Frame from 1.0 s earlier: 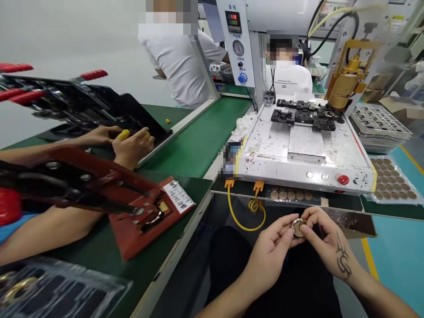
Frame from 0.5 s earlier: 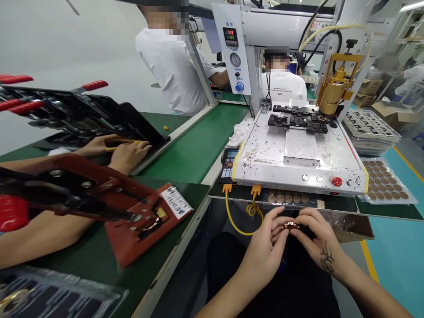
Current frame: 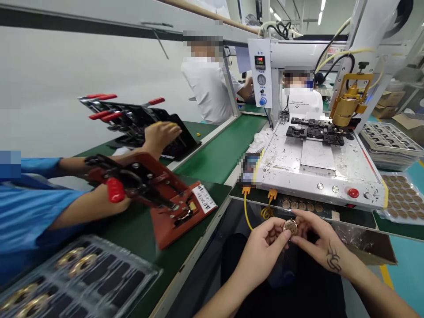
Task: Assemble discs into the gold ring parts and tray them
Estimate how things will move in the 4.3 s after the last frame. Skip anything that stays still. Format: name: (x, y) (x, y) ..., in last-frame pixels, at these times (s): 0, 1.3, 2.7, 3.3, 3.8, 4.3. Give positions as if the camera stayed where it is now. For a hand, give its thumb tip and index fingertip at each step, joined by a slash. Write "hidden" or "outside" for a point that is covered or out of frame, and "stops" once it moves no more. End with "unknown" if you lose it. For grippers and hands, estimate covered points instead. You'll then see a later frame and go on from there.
gold ring part: (290, 227) (203, 205) (181, 219) stops
gold ring part: (182, 216) (156, 228) hidden hidden hidden hidden
gold ring part: (85, 263) (85, 263) (85, 263) (85, 263) (87, 266) (140, 226)
brown disc: (290, 228) (200, 206) hidden hidden hidden hidden
red-handled toggle press lever: (115, 190) (115, 190) (29, 146) (116, 190) stops
left hand: (293, 230)/(292, 232) (153, 227)/(147, 234) unknown
right hand: (294, 238)/(291, 215) (203, 212)/(199, 206) outside/(0, 137) (171, 240)/(138, 221) unknown

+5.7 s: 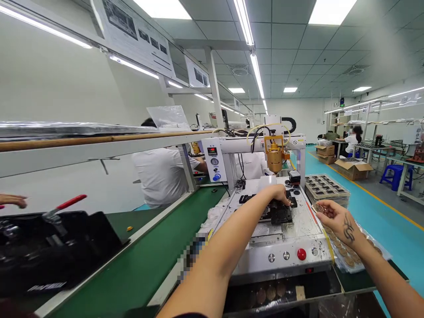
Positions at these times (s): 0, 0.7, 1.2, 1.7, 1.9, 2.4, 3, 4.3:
gold ring part: (288, 195) (259, 193) (229, 240) (231, 246) (229, 262) (277, 311) outside outside
gold ring part: (322, 208) (286, 199) (285, 202) (284, 202) (276, 200) stops
brown disc: hidden hidden hidden hidden hidden hidden (285, 293) outside
left hand: (290, 200)/(287, 198) (261, 200)/(261, 195) (229, 247)/(233, 240) (229, 258)/(236, 241) (230, 273)/(235, 255) outside/(282, 313) outside outside
right hand: (316, 213)/(315, 206) (285, 203)/(284, 201) (286, 205)/(287, 203) (284, 201)/(287, 200) (299, 208)/(299, 205) (305, 279)/(306, 282) (289, 313)/(281, 313) outside

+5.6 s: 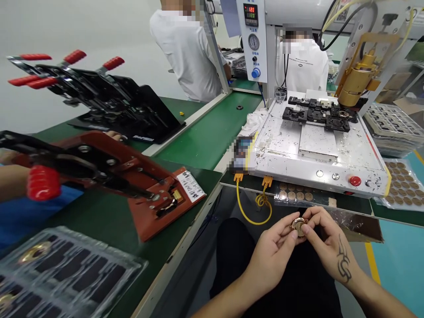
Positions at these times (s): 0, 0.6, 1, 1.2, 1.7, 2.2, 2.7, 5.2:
gold ring part: (166, 204) (166, 204) (166, 204) (166, 204) (166, 204) (166, 204) (156, 207) hidden
gold ring part: (299, 227) (294, 224) (289, 223) (285, 225) (270, 220) (226, 195) (182, 195) (165, 205)
brown disc: (300, 229) (294, 226) (289, 224) (285, 226) (269, 222) (222, 198) (177, 197) hidden
left hand: (299, 232)/(302, 214) (292, 228)/(290, 199) (292, 231)/(291, 227) (287, 230)/(286, 231) (230, 226)/(231, 215) unknown
right hand: (304, 224)/(307, 234) (298, 227)/(293, 226) (292, 221)/(291, 222) (287, 228)/(285, 220) (274, 230)/(259, 215) (224, 210)/(216, 192) (184, 203)/(181, 201) unknown

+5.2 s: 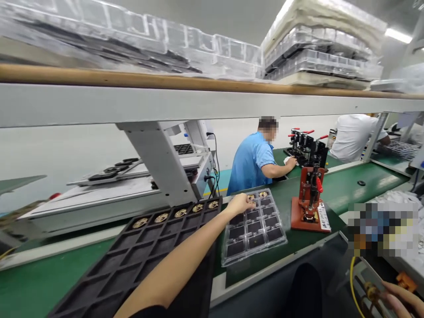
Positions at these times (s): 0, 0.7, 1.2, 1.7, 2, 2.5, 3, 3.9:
gold ring part: (252, 204) outside hidden hidden hidden outside outside outside
left hand: (255, 202)/(253, 199) outside outside outside outside outside outside outside

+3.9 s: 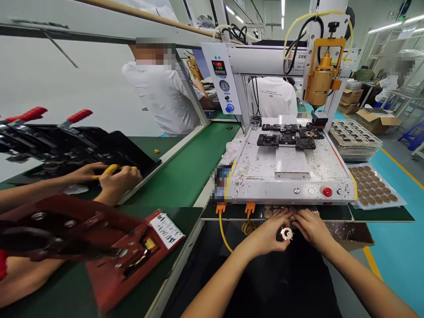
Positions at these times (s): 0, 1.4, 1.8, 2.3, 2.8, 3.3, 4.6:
gold ring part: (286, 233) (280, 239) (282, 246) (282, 249) (283, 248) (275, 242) (165, 237)
brown disc: (293, 216) (295, 238) (282, 247) (275, 252) (276, 252) (268, 247) (144, 252)
left hand: (287, 244)/(292, 232) (275, 239)/(281, 226) (277, 247)/(283, 231) (276, 251)/(284, 233) (281, 254)/(285, 234) (271, 250)/(269, 223) unknown
right hand: (295, 222)/(290, 219) (299, 231)/(304, 240) (291, 240)/(298, 248) (286, 244)/(292, 253) (286, 245)/(293, 254) (278, 246)/(278, 246) (160, 253)/(167, 230)

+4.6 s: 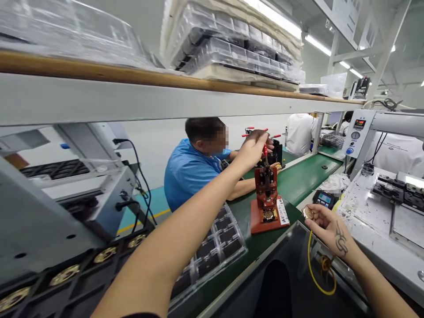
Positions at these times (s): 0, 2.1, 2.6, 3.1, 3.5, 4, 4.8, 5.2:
gold ring part: (269, 215) (45, 281) (85, 274) (120, 267) hidden hidden hidden hidden
gold ring part: (308, 213) (268, 218) (268, 218) (268, 218) (268, 218) hidden hidden hidden
gold ring part: hidden (174, 241) (174, 241) (218, 219) (341, 245) outside outside outside
red-handled toggle press lever: (264, 144) hidden (270, 184) (270, 184) (270, 184) (270, 184) hidden hidden
left hand: (264, 133)/(268, 139) (68, 271)/(62, 277) (158, 245)/(158, 248) (222, 222)/(220, 225) (336, 248)/(347, 250) outside outside outside
right hand: (307, 220)/(306, 210) (267, 202)/(259, 197) unknown

